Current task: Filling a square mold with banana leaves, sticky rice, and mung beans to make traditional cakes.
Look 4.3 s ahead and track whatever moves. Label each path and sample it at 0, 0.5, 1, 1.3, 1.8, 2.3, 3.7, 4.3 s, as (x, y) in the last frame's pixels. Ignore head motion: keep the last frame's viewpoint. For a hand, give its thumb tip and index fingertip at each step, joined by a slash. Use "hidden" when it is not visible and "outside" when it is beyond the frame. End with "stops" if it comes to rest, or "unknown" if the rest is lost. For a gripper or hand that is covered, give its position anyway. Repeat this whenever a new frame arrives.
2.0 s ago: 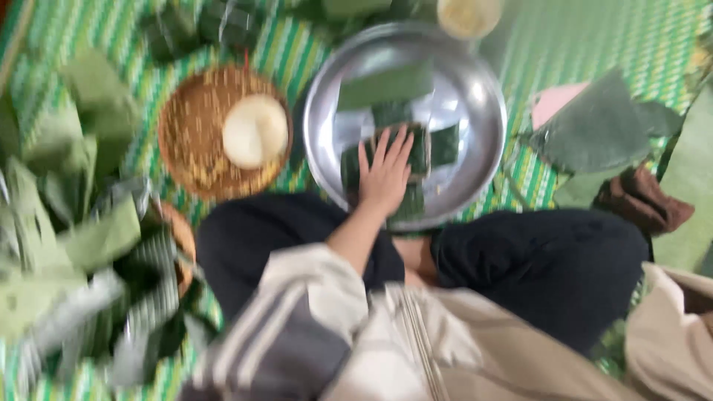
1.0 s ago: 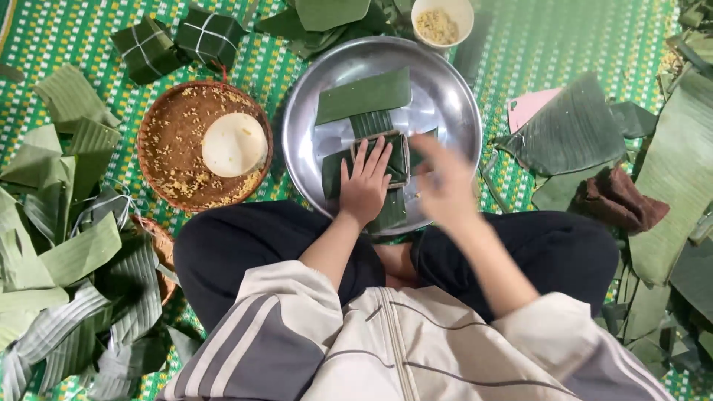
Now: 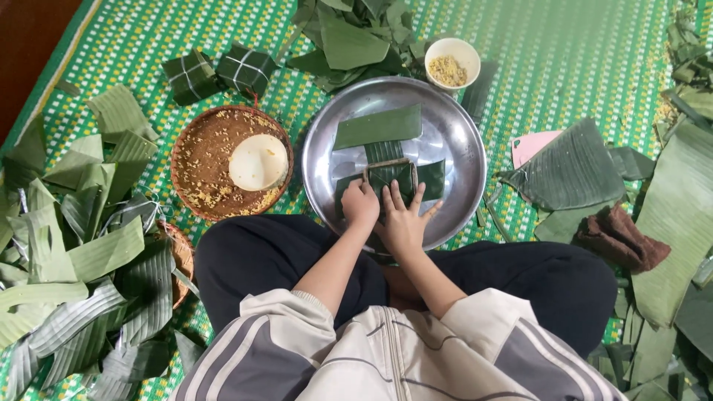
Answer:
square mold with banana-leaf-wrapped cake: (391, 183) (393, 189) (389, 183) (426, 169) (408, 187) (406, 191) (401, 188) (395, 186)
left hand: (366, 183)/(364, 182) (367, 185)/(368, 190) (361, 178)/(364, 176) (353, 177)/(352, 173) (371, 179)/(342, 171) (386, 192)/(378, 167) (414, 211)/(415, 181) (419, 195)/(412, 195)
right hand: (376, 225)/(385, 190) (376, 221)/(387, 192) (399, 196)/(416, 182) (466, 180)/(440, 176) (437, 198)/(417, 191) (426, 201)/(431, 203) (438, 183)/(445, 168) (411, 182)/(433, 154)

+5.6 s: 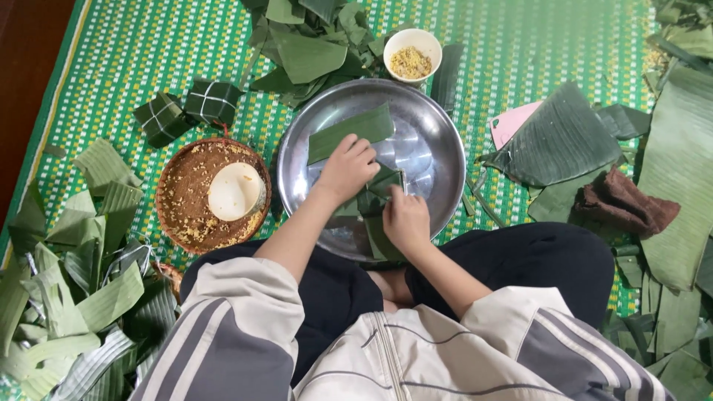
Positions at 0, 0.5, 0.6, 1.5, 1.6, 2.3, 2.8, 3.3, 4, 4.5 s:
left hand: (378, 157)/(372, 166) (371, 160)/(368, 162) (366, 167)/(368, 163) (378, 160)/(380, 160) (376, 166)/(382, 160) (376, 167)/(371, 172) (363, 163)/(363, 168) (371, 170)/(367, 174) (371, 178)/(370, 181) (368, 203)/(371, 198)
right hand: (389, 205)/(387, 187) (393, 205)/(388, 182) (392, 205)/(387, 182) (392, 207)/(382, 185) (391, 206)/(382, 185) (386, 214)/(375, 192) (382, 212)/(375, 193) (384, 212)/(372, 195) (386, 208)/(380, 195) (384, 208)/(379, 192)

